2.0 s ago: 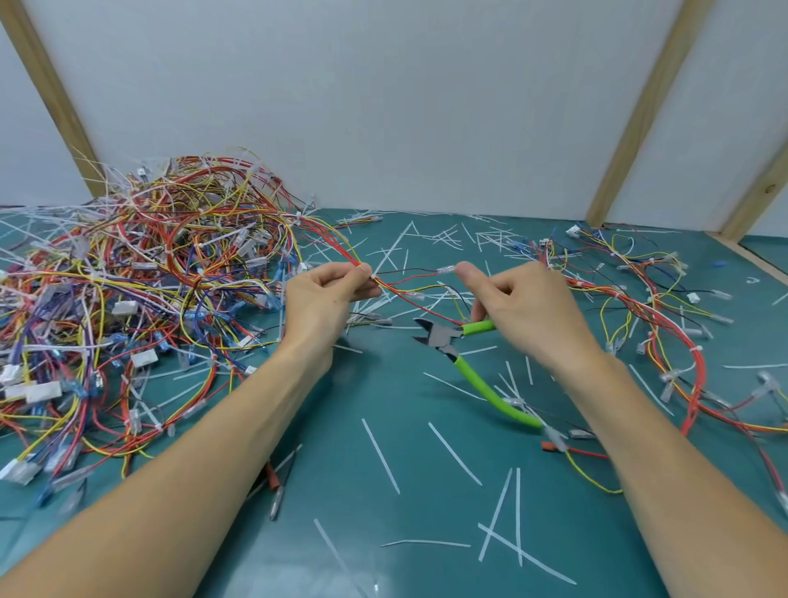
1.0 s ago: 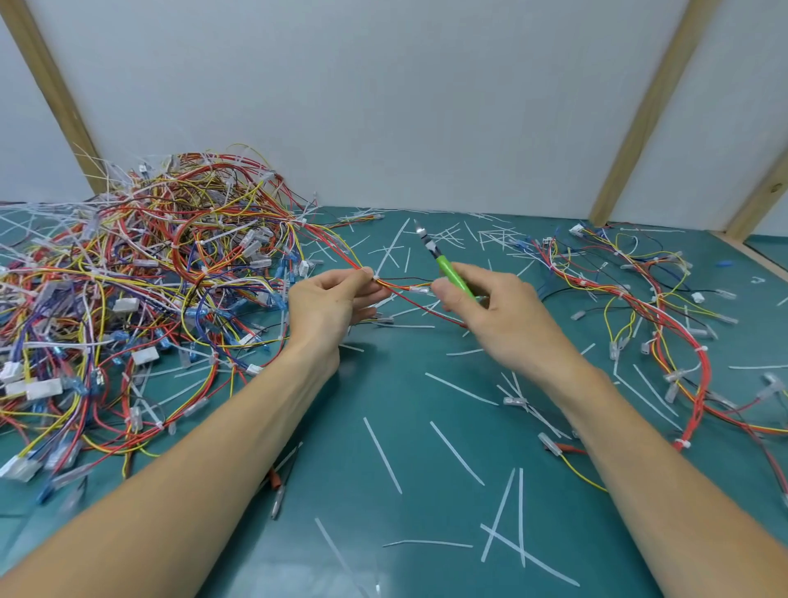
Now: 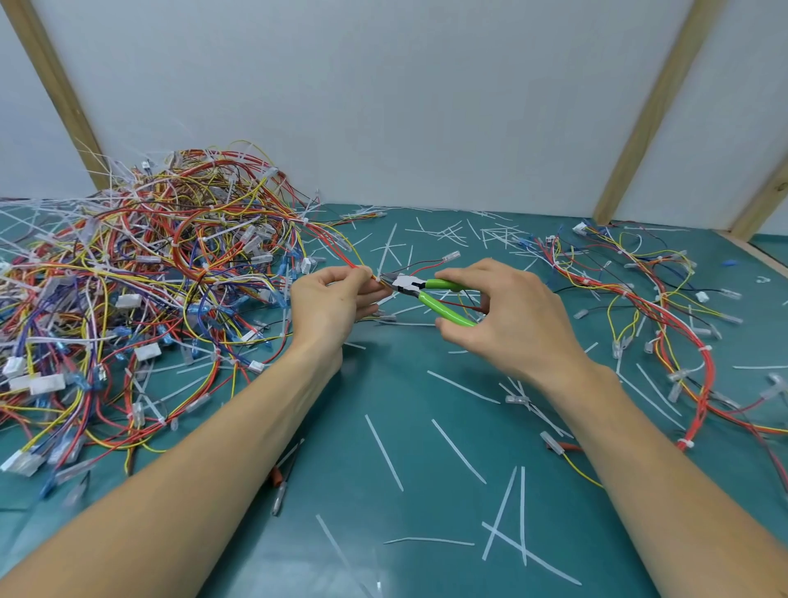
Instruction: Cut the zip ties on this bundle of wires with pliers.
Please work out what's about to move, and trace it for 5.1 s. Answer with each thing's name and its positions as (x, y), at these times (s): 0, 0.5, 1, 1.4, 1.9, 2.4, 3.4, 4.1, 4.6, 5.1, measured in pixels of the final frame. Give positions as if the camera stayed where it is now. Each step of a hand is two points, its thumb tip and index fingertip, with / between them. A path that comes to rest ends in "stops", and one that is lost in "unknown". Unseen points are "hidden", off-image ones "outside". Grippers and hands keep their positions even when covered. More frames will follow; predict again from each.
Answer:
green-handled cutting pliers: (437, 296) (433, 296) (434, 299) (437, 301) (482, 254) (505, 248) (490, 305) (558, 322) stops
red and yellow wire bundle: (332, 242) (332, 242) (334, 244) (335, 243) (332, 243) (330, 241) (332, 208) (334, 237) (382, 247) (382, 261)
left hand: (367, 275)/(370, 277) (369, 275)/(372, 278) (370, 275)/(374, 280) (372, 276)/(375, 282) (363, 270)/(366, 275) (362, 262)/(364, 263) (389, 267)/(406, 259) (396, 268)/(402, 256) (390, 245)/(399, 257) (401, 256)/(409, 265)
right hand: (439, 317)/(435, 274) (434, 314)/(431, 275) (430, 315)/(427, 281) (434, 317)/(426, 287) (468, 263)/(472, 255) (496, 284)/(497, 252) (464, 302)/(486, 284) (456, 273)/(447, 273) (524, 254)/(514, 244) (442, 288)/(440, 280)

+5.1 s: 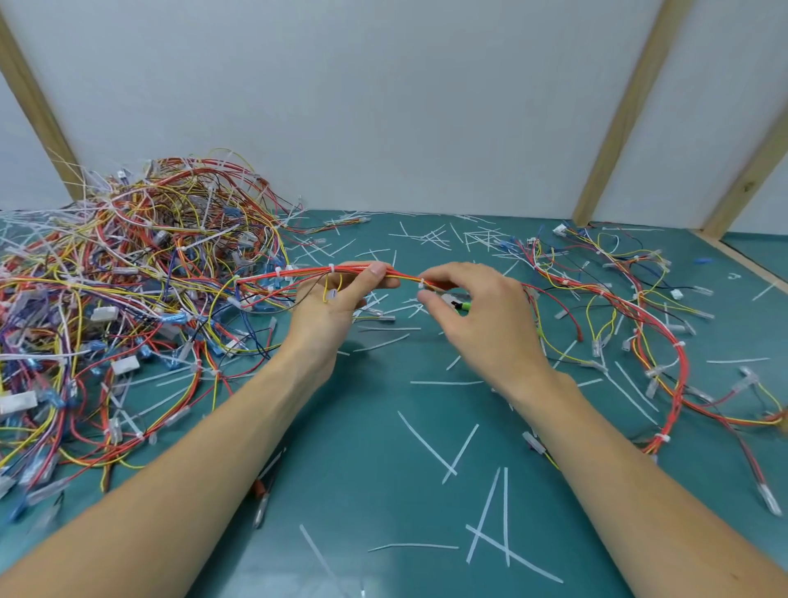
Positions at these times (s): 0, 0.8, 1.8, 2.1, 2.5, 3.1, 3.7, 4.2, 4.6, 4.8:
red and yellow wire bundle: (363, 268) (403, 285) (411, 301) (405, 299) (413, 297) (402, 334) (440, 366) (455, 363) (515, 375) (525, 373)
left hand: (381, 262)/(390, 271) (399, 287)/(395, 273) (415, 302)/(413, 299) (413, 299)/(409, 290) (367, 253)/(403, 296) (374, 264)/(384, 270) (421, 296)/(428, 298) (363, 284)/(364, 262) (384, 335)/(427, 295) (418, 324)/(432, 323)
right hand: (424, 293)/(422, 284) (423, 294)/(419, 307) (413, 292)/(404, 309) (416, 283)/(422, 325) (421, 280)/(420, 300) (402, 326)/(410, 343) (424, 284)/(410, 271) (456, 271)/(453, 254) (475, 289)/(469, 252) (487, 271)/(488, 248)

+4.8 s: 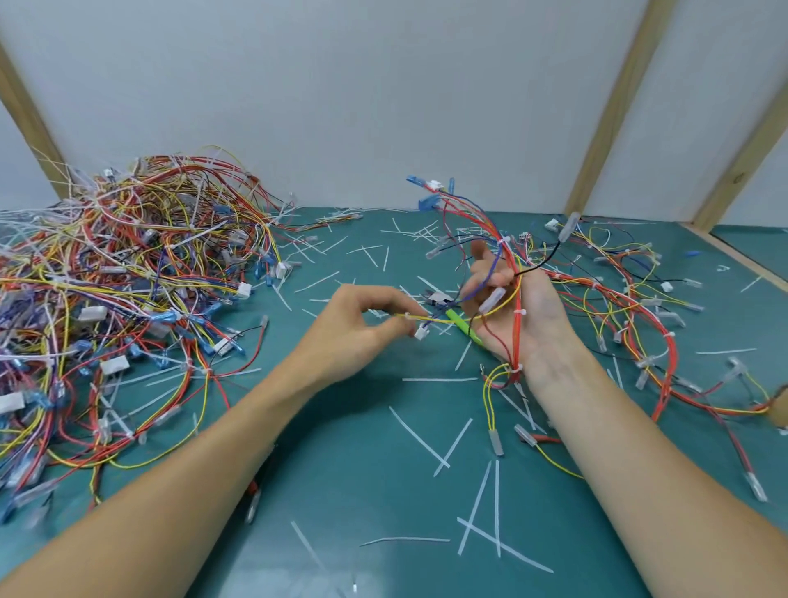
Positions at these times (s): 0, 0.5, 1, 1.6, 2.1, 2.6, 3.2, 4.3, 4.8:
green-handled cutting pliers: (462, 322) (462, 322) (465, 310) (486, 271) (442, 305) (440, 303) (488, 246) (459, 266) (442, 279)
red and yellow wire bundle: (516, 366) (480, 341) (429, 353) (437, 333) (421, 364) (413, 353) (416, 403) stops
left hand: (409, 320)/(423, 318) (361, 255)/(382, 255) (326, 256)/(345, 256) (317, 252)/(323, 246) (272, 250)/(276, 244) (276, 247)/(287, 247) (358, 263)/(364, 274) (412, 296)/(411, 300) (396, 281)/(394, 289)
right hand: (478, 266)/(478, 243) (487, 262)/(477, 258) (452, 320)/(473, 296) (473, 274)/(490, 276) (444, 331)/(425, 297) (445, 314)/(414, 298) (508, 231)/(469, 229) (432, 272)/(432, 261) (419, 274)/(413, 279)

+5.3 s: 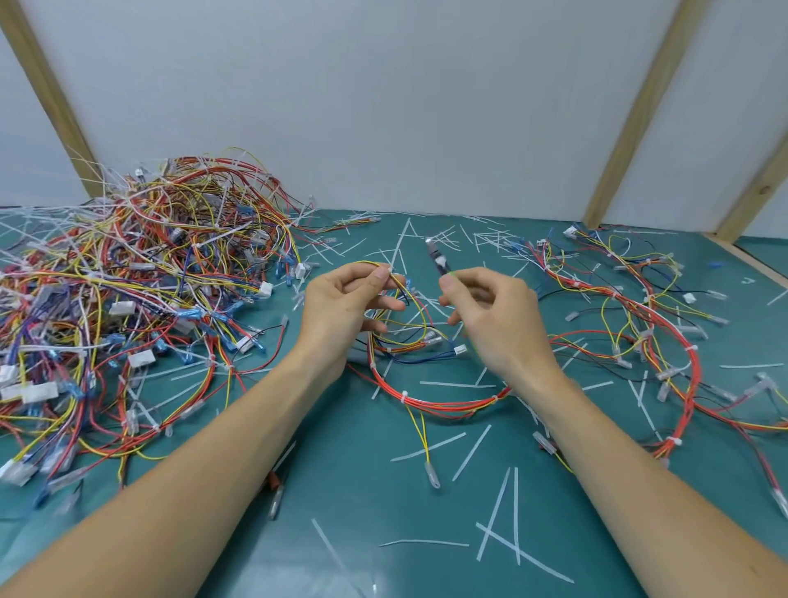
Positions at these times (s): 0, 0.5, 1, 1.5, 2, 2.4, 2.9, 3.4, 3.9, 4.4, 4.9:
green-handled cutting pliers: (446, 271) (447, 300) (448, 300) (432, 299) (438, 315) (441, 318) (437, 303) (436, 303) (449, 310) (497, 285) (493, 265)
left hand: (385, 268)/(390, 277) (382, 268)/(385, 277) (381, 266)/(386, 276) (383, 267)/(387, 276) (382, 266)/(381, 278) (383, 268)/(384, 280) (384, 270)/(386, 282) (385, 270)/(384, 282) (383, 268)/(385, 281) (436, 296)/(462, 283) (377, 286)/(350, 304)
right hand: (445, 276)/(441, 290) (428, 299)/(435, 289) (427, 296)/(432, 285) (427, 293)/(420, 306) (427, 294)/(421, 313) (425, 292)/(426, 325) (425, 293)/(428, 330) (427, 293)/(430, 331) (432, 287)/(431, 319) (489, 259)/(477, 287) (486, 261)/(480, 283)

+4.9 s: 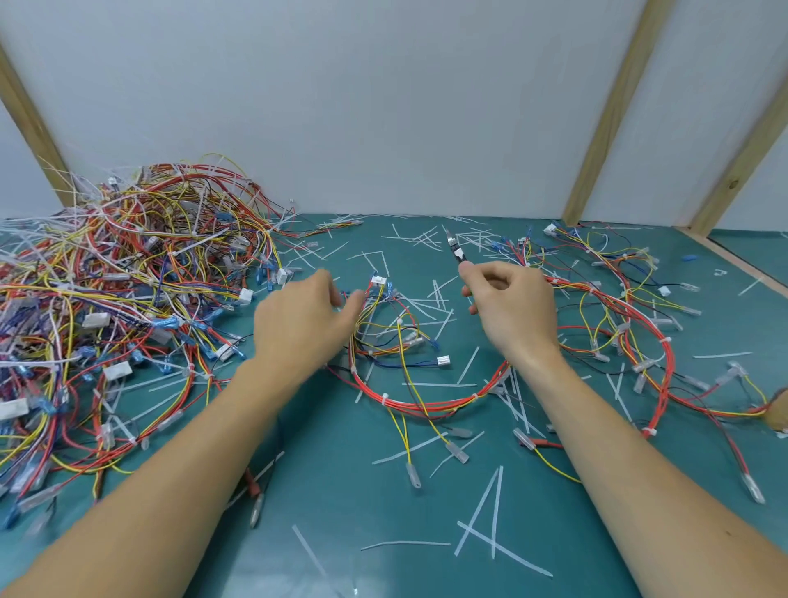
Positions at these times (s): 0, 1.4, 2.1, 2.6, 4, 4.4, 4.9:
green-handled cutting pliers: (465, 265) (470, 314) stops
red and yellow wire bundle: (419, 408) (382, 298) (425, 198) (385, 243) (424, 288) (426, 304) (398, 338)
left hand: (358, 289)/(331, 307) (242, 218)/(253, 255) (306, 234)/(314, 253) (267, 241)/(272, 249) (364, 286)/(363, 298) (359, 272)/(356, 285) (335, 255)/(353, 249)
right hand: (464, 261)/(460, 283) (421, 311)/(436, 318) (457, 230)/(449, 272) (445, 254)/(435, 266) (499, 232)/(487, 252) (473, 276)/(476, 238) (396, 291)/(406, 290)

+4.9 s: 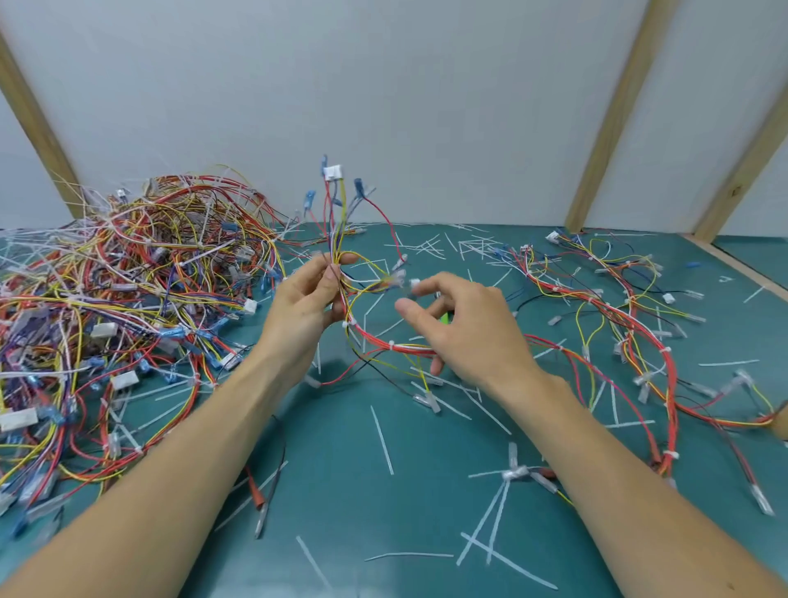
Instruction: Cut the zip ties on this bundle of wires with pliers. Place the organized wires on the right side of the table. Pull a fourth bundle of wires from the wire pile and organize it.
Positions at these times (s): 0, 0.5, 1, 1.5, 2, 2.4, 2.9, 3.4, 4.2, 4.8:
red and yellow wire bundle: (400, 349) (398, 340) (391, 345) (578, 287) (653, 315) (646, 328) (594, 290) stops
red and yellow wire bundle: hidden hidden hidden hidden hidden hidden hidden hidden (165, 128) (226, 198)
left hand: (338, 265)/(356, 259) (367, 276)/(373, 268) (369, 281)/(384, 266) (371, 297)/(383, 276) (368, 298)/(378, 279) (370, 300)/(378, 282) (373, 319)/(384, 315) (348, 273)/(348, 266) (133, 124)/(139, 139) (169, 168)/(141, 143)
right hand: (398, 301)/(408, 299) (375, 344)/(401, 365) (379, 349)/(388, 362) (527, 248)/(527, 244) (617, 257)/(629, 253) (564, 281)/(580, 279) (388, 304)/(385, 306) (380, 310)/(378, 312) (366, 295)/(359, 302) (369, 306)/(361, 310)

